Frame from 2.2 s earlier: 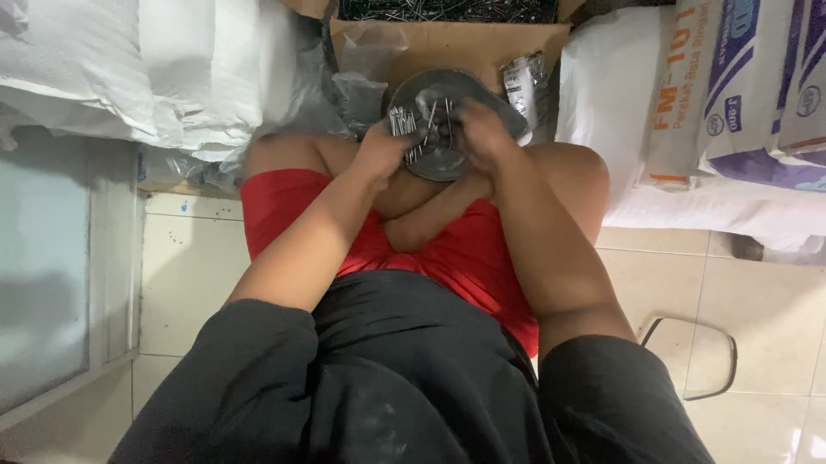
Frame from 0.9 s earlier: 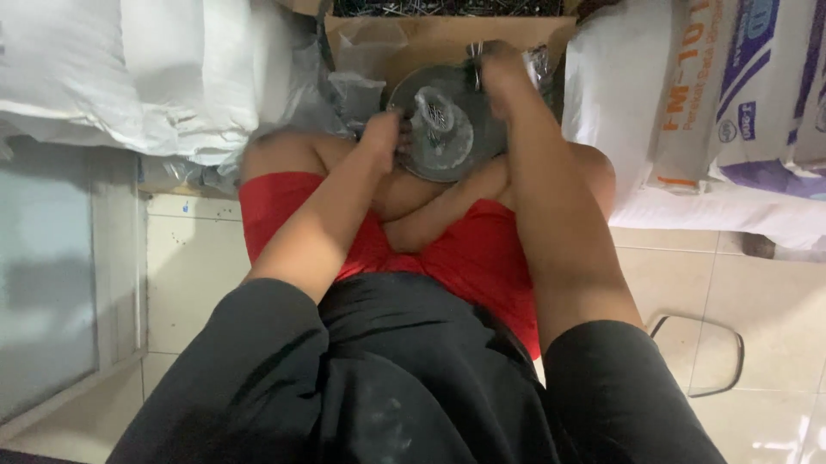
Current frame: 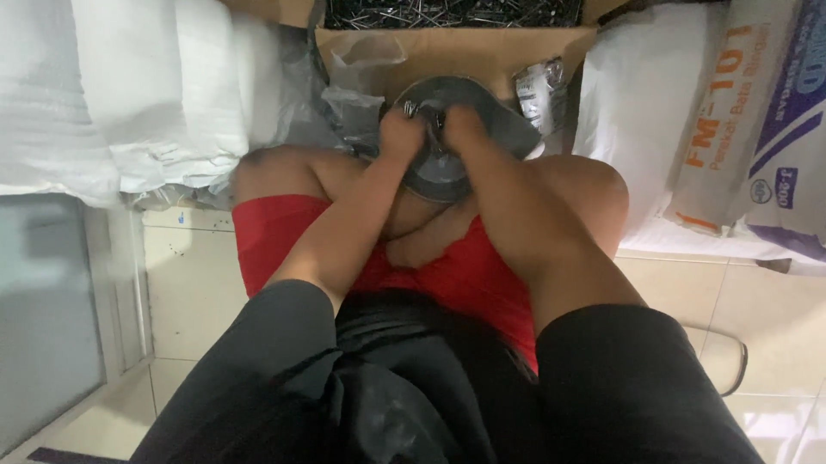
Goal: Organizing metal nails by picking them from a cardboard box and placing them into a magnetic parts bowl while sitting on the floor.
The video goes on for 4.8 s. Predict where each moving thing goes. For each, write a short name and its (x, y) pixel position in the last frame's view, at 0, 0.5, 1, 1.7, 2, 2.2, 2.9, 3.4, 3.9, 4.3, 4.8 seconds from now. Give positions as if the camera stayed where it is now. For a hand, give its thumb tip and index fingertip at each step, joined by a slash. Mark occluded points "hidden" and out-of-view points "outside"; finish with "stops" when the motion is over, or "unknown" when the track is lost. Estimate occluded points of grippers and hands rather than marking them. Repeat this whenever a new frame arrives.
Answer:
bunch of metal nails: (409, 112) (421, 129) (420, 134) (403, 137) (402, 117) (410, 118) (420, 139) (419, 118) (423, 134) (427, 149) (415, 126)
small clear plastic bag of nails: (432, 126) (437, 130) (440, 133) (437, 115) (435, 117) (436, 118) (449, 128) (446, 133) (445, 126) (451, 118) (448, 125)
left hand: (415, 113)/(412, 120) (419, 127)/(414, 132) (421, 136)/(415, 139) (406, 111)/(415, 122) (416, 121)/(413, 120) (414, 120)/(410, 120) (421, 111)/(429, 122) (424, 119)/(420, 125) (425, 145)/(419, 150) (421, 120)/(434, 131) (439, 131)/(439, 140)
right hand: (442, 124)/(444, 122) (441, 124)/(444, 123) (440, 119)/(443, 120) (465, 102)/(461, 91) (455, 110)/(460, 101) (459, 106)/(461, 100) (468, 127)/(476, 128) (458, 122)/(455, 129) (473, 110)/(476, 114) (492, 93)/(473, 93) (458, 100)/(458, 106)

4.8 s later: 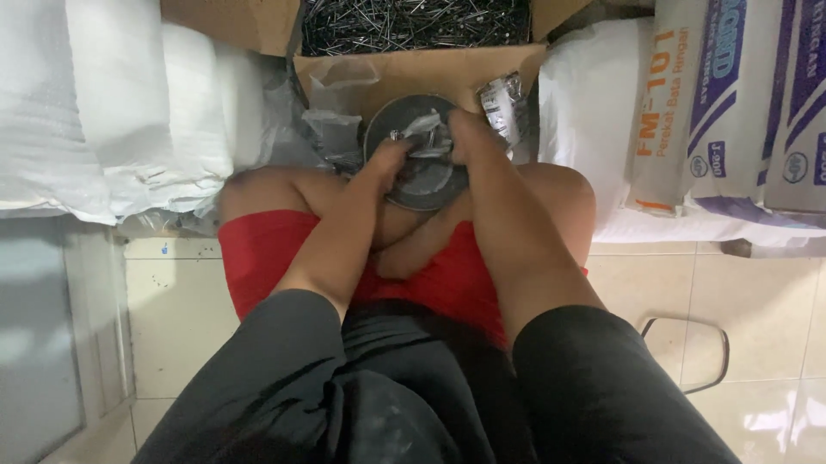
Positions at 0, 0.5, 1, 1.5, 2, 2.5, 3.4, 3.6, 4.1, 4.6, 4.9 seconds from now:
bunch of metal nails: (396, 139) (399, 146) (402, 152) (401, 144) (398, 144) (404, 144) (418, 148) (416, 148) (412, 145) (411, 145) (392, 162)
left hand: (420, 142)/(420, 152) (404, 130)/(382, 114) (407, 133)/(409, 142) (418, 128)/(418, 138) (415, 128)/(415, 135) (408, 126)/(411, 138) (406, 148)/(407, 145) (401, 161)/(402, 160) (402, 152)/(402, 157) (399, 151)/(398, 152) (403, 125)/(408, 140)
right hand: (436, 112)/(436, 118) (424, 115)/(429, 117) (449, 107)/(438, 115) (448, 121)/(456, 108) (459, 122)/(460, 124) (427, 148)/(435, 151) (435, 148)/(439, 151) (435, 150)/(438, 151) (432, 147)/(430, 147) (422, 143)/(423, 130) (428, 159)/(432, 109)

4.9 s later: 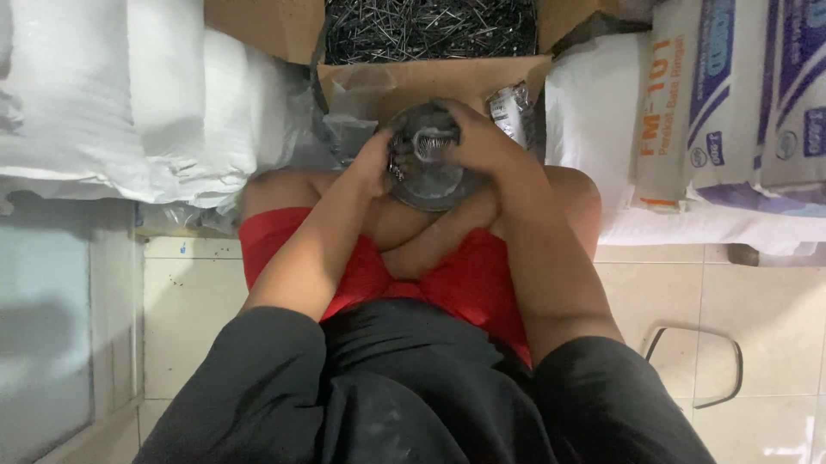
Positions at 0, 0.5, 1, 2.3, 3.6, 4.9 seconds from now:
bunch of metal nails: (398, 160) (426, 177) (413, 165) (416, 166) (399, 159) (408, 167)
left hand: (408, 124)/(413, 140) (446, 129)/(435, 145) (421, 167)/(426, 158) (435, 167)/(432, 165) (411, 155)/(415, 148) (433, 163)/(418, 156)
right hand: (432, 152)/(436, 107) (417, 208)/(429, 142) (448, 150)/(458, 121) (451, 130)/(454, 117) (460, 121)/(455, 122) (442, 124)/(446, 118)

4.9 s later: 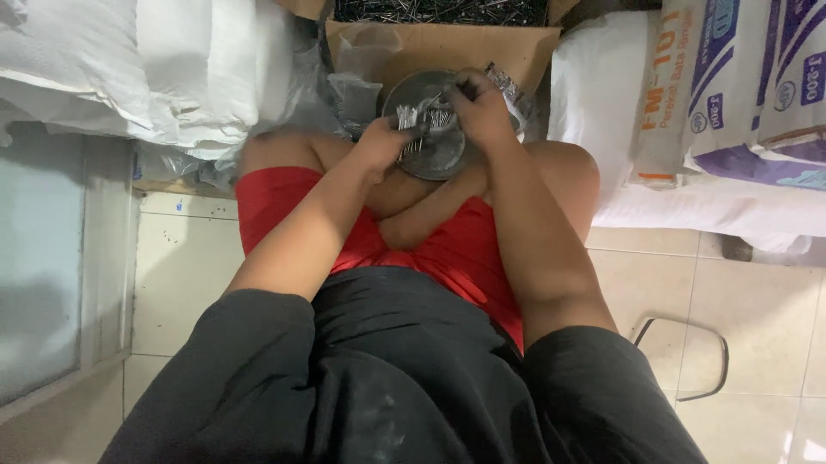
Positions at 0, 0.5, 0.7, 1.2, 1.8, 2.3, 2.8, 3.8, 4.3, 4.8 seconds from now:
bunch of metal nails: (408, 131) (391, 115) (395, 113) (397, 118) (398, 119) (402, 112) (390, 120) (408, 105) (416, 99) (416, 123)
small clear plastic bag of nails: (439, 119) (439, 119) (439, 119) (439, 119) (439, 119) (439, 119) (439, 119) (426, 120) stops
left hand: (433, 128)/(419, 123) (414, 101)/(405, 104) (409, 102)/(402, 110) (421, 112)/(415, 111) (416, 114)/(410, 122) (417, 113)/(410, 120) (397, 117)/(398, 122) (408, 107)/(406, 113) (407, 102)/(404, 104) (405, 119)/(401, 125)
right hand: (445, 90)/(449, 86) (415, 131)/(417, 117) (415, 132)/(416, 120) (441, 105)/(443, 97) (430, 113)/(433, 100) (427, 111)/(437, 107) (453, 97)/(449, 93) (436, 109)/(440, 97) (431, 132)/(439, 129) (428, 128)/(427, 127)

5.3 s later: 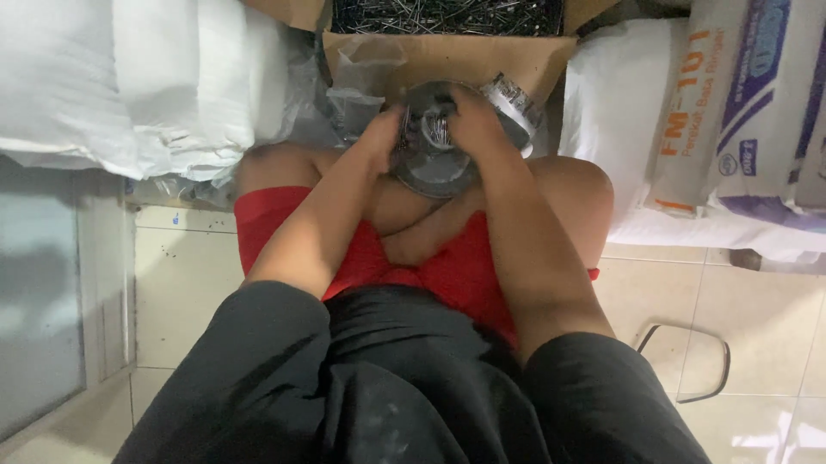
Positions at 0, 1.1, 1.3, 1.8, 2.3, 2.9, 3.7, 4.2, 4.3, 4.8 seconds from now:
bunch of metal nails: (405, 129) (425, 141) (424, 140) (425, 151) (430, 155) (415, 147) (434, 167) (436, 167) (437, 166) (429, 156)
left hand: (426, 122)/(424, 123) (436, 141)/(442, 133) (454, 137)/(440, 131) (456, 153)/(438, 145) (456, 160)/(439, 157) (444, 138)/(428, 150) (435, 174)/(447, 163) (463, 174)/(451, 179) (464, 174)/(455, 173) (430, 139)/(448, 133)
right hand: (445, 111)/(448, 84) (459, 138)/(475, 108) (455, 127)/(465, 117) (443, 131)/(453, 123) (438, 122)/(455, 111) (442, 161)/(431, 152) (443, 151)/(445, 138) (444, 146)/(453, 129) (449, 139)/(460, 121) (451, 156)/(452, 136)

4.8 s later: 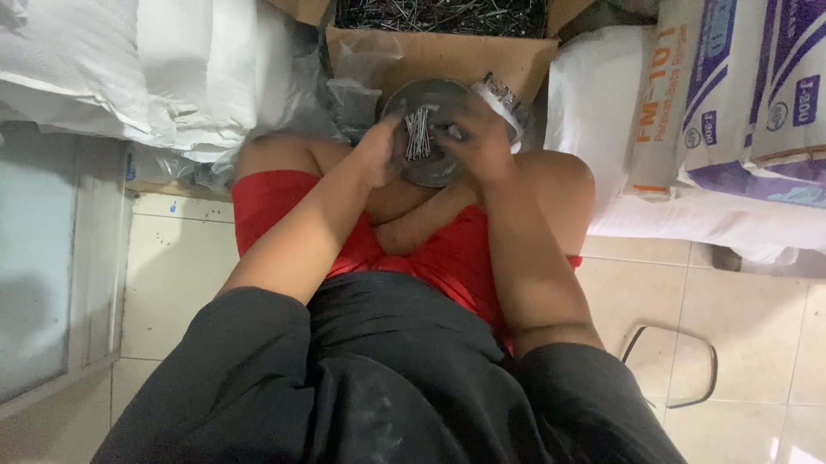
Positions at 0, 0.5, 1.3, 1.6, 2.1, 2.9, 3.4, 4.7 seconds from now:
left hand: (418, 114)/(436, 114) (423, 129)/(426, 124) (408, 127)/(422, 126) (411, 106)/(416, 115) (420, 142)/(428, 132) (442, 133)/(430, 134) (438, 125)/(426, 120) (415, 132)/(429, 135)
right hand: (438, 133)/(439, 113) (435, 126)/(437, 109) (448, 117)/(451, 103) (426, 139)/(424, 117) (429, 122)/(440, 115) (424, 119)/(443, 109) (427, 123)/(441, 116) (404, 170)/(407, 111)

